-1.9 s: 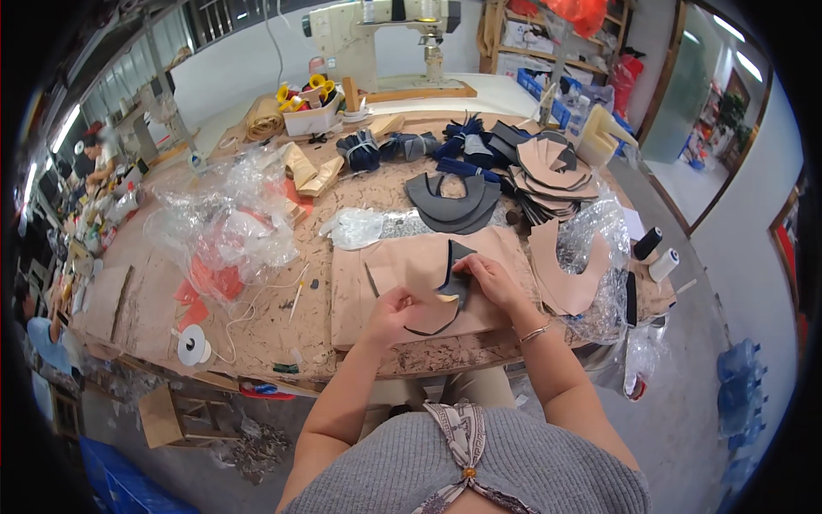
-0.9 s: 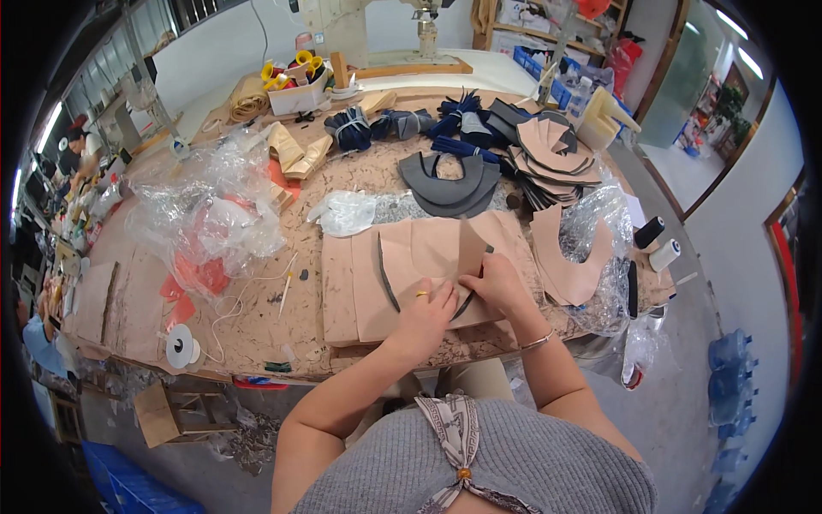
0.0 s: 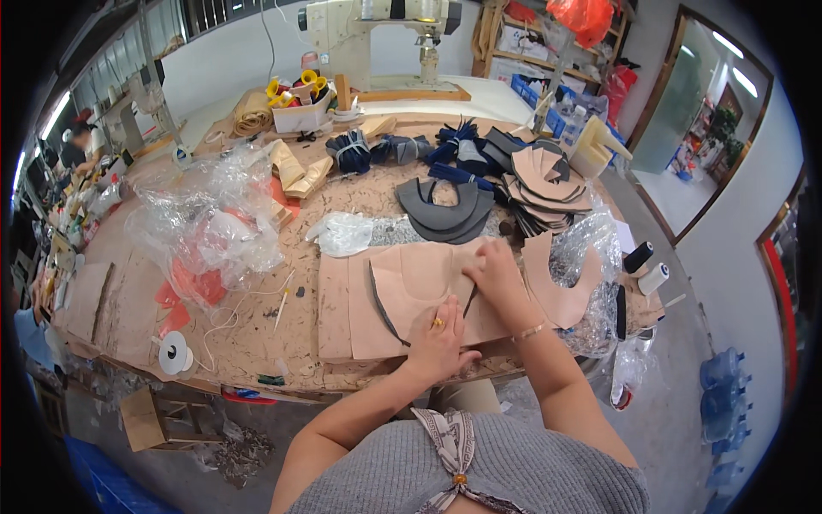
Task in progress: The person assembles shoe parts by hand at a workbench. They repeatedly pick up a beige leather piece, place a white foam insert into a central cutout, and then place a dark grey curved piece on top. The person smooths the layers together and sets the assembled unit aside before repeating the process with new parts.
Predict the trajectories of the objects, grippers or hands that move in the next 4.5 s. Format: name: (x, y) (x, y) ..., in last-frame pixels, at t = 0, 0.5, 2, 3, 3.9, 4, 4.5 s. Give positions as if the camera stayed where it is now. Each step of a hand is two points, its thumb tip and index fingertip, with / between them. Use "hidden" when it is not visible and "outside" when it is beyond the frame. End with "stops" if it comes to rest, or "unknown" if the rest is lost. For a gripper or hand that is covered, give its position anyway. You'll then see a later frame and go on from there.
beige U-shaped leather piece: (419, 305) (418, 310) (370, 257) hidden (538, 172) stops
grey and navy curved shoe piece: (469, 302) (469, 302) (371, 287) (406, 311) hidden hidden hidden
grey and navy curved shoe piece: (439, 216) (439, 216) (439, 216) (439, 216) (431, 216) (433, 217) (441, 304)
left hand: (474, 351)/(459, 307) (477, 361)/(456, 311) (332, 292)/(324, 276) (398, 328)/(384, 303) (423, 337)/(425, 325) (424, 337)/(426, 325) (322, 229)/(309, 226)
right hand: (467, 271)/(475, 256) (453, 271)/(459, 247) (517, 245)/(505, 232) (439, 312)/(427, 302) (433, 221)/(432, 205) (453, 196)/(448, 184) (442, 353)/(432, 323)

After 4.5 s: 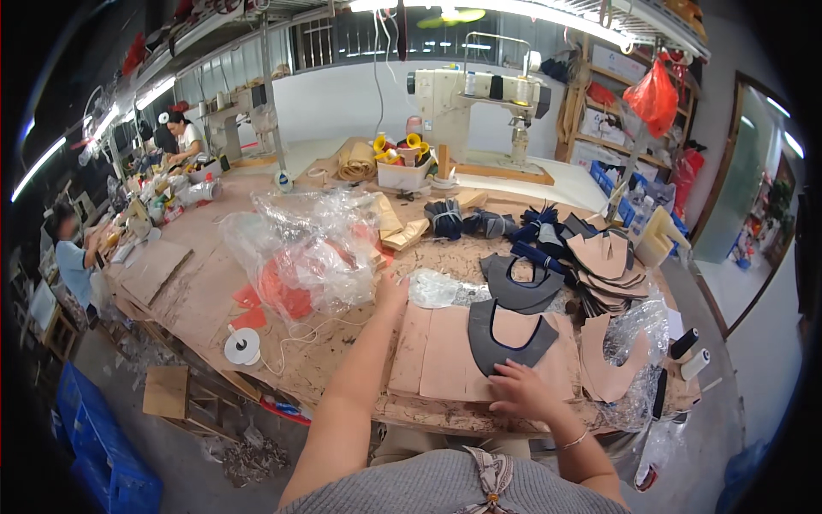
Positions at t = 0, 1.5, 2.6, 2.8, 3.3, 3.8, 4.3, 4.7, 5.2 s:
grey and navy curved shoe piece: (506, 359) (533, 368) stops
stack of white inserts: (430, 288) (461, 314) (442, 321) stops
white half-moon insert: hidden hidden (551, 354) (538, 362) (526, 374) (525, 373) (517, 375) stops
left hand: (408, 281)/(395, 275) (464, 341)/(459, 325) (513, 377)/(512, 355) (509, 364)/(509, 351) (496, 371)/(497, 367) (409, 394)/(409, 391) (485, 374)/(482, 359) (489, 383)/(485, 366) (464, 364)/(472, 353)
right hand: (494, 406)/(491, 378) (512, 323)/(512, 324) (564, 339)/(554, 337) (547, 346)/(536, 346) (546, 361)/(533, 360) (546, 359)/(530, 357) (533, 374)/(535, 374) (532, 378)/(536, 376) (530, 380)/(535, 376)

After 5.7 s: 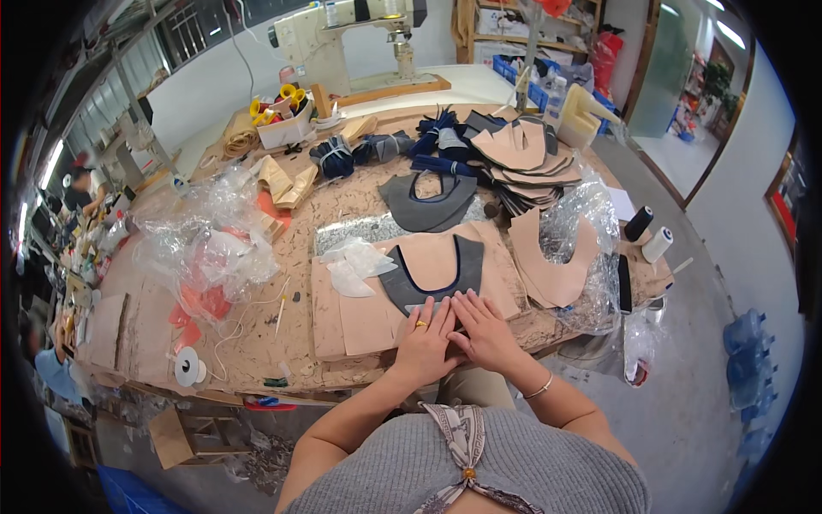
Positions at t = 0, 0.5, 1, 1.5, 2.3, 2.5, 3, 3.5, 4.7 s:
stack of white inserts: (357, 266) (335, 235) (333, 228) stops
beige U-shaped leather piece: (554, 283) (554, 283) (548, 275) (472, 270) (420, 317) stops
left hand: (466, 356)/(452, 308) (364, 253)/(347, 236) (455, 345)/(446, 305) (444, 327)/(452, 319) (404, 304)/(398, 283) (406, 312)/(398, 295) (409, 311)/(397, 290) (386, 263)/(375, 235) (431, 280)/(398, 244)
right hand: (458, 328)/(464, 296) (446, 320)/(451, 304) (537, 272)/(547, 265) (488, 293)/(486, 285) (447, 304)/(448, 307) (446, 307)/(461, 313) (447, 311)/(463, 315) unknown

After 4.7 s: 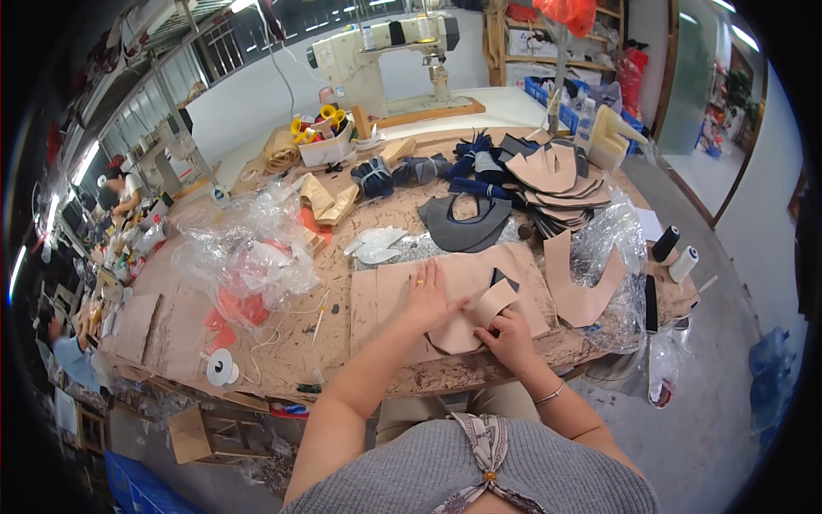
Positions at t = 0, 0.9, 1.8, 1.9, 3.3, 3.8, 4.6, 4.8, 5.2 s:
grey and navy curved shoe piece: (503, 279) (503, 279) (503, 279) (503, 279) (503, 279) (503, 279) (424, 321) (439, 304) (468, 314)
beige U-shaped leather piece: (456, 326) (466, 305) (461, 315) (459, 312) (456, 311) (449, 327) (458, 354) (479, 344) (479, 301)
left hand: (467, 298)/(437, 263) (495, 356)/(484, 307) (504, 361)/(489, 312) (504, 361)/(491, 310) (491, 373)/(472, 323) (494, 391)/(475, 341) (451, 384)/(451, 360) (460, 382)/(470, 346) (463, 313)/(462, 293)
right hand: (478, 332)/(490, 333) (505, 280)/(515, 286) (487, 306)/(488, 305) (503, 285)/(503, 286) (479, 332)/(474, 311) (449, 344)/(444, 322) (459, 277)/(465, 254) (503, 300)/(510, 279) (503, 310)/(492, 292)

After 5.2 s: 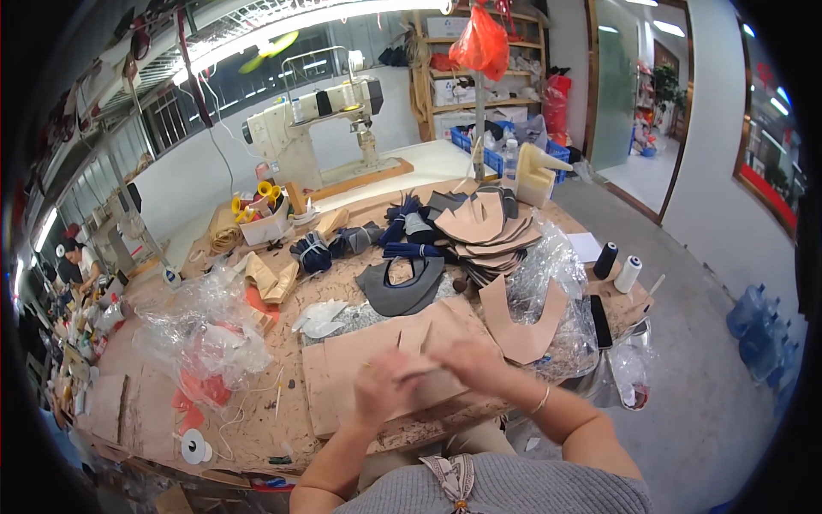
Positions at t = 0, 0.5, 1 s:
beige U-shaped leather piece: (419, 361) (480, 217) (472, 221)
left hand: (409, 374)/(404, 356) (399, 358)/(395, 346) (397, 362)/(395, 350)
right hand: (448, 364)/(433, 350) (485, 240)/(478, 231) (397, 295)/(396, 289)

